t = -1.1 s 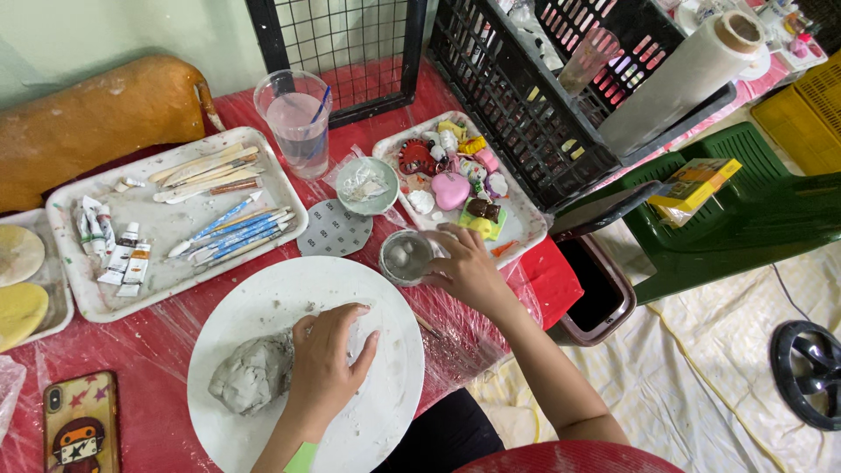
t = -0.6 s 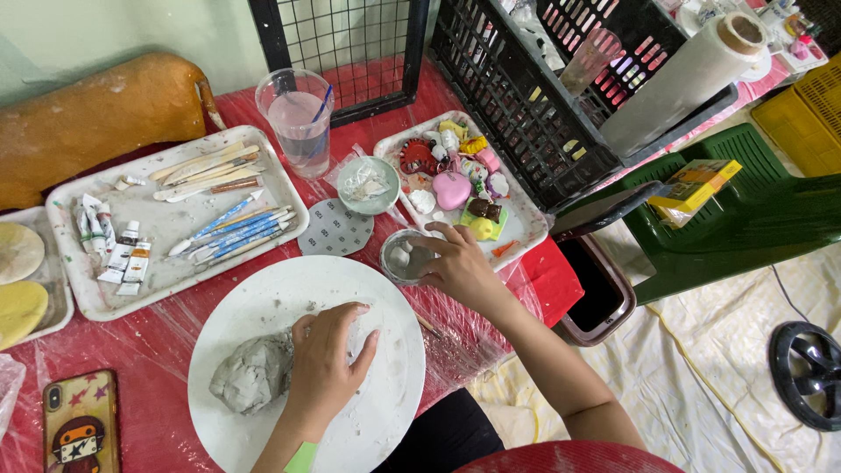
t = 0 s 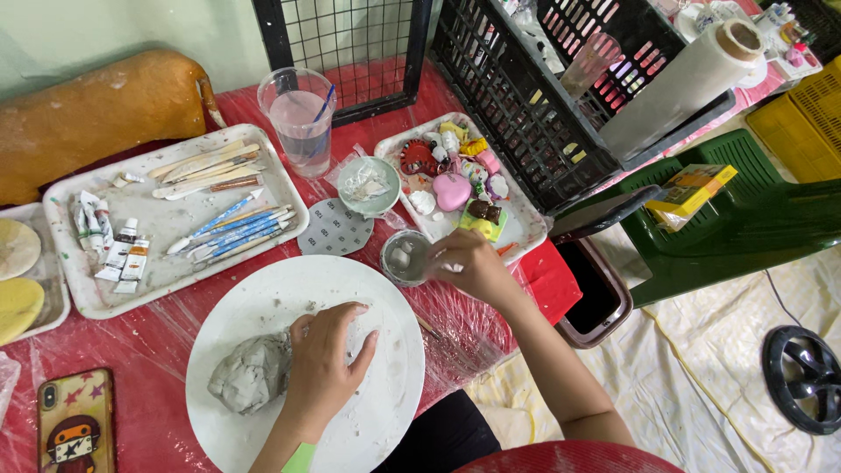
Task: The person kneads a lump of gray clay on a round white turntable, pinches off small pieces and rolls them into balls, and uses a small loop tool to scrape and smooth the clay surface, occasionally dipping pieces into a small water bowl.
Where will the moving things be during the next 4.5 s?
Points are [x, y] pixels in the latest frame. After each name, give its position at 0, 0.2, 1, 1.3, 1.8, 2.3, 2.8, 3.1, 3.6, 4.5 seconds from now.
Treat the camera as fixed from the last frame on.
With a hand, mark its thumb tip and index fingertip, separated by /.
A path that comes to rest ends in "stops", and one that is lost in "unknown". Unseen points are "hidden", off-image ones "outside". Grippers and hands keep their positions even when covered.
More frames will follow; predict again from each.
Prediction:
right hand: [427, 276]/[428, 269] [421, 255]/[413, 246] [413, 239]/[404, 227] [418, 239]/[412, 222] [422, 241]/[419, 236] [416, 254]/[410, 243] [407, 240]/[408, 227] [417, 240]/[407, 231] [423, 242]/[416, 233] [414, 236]/[417, 231]

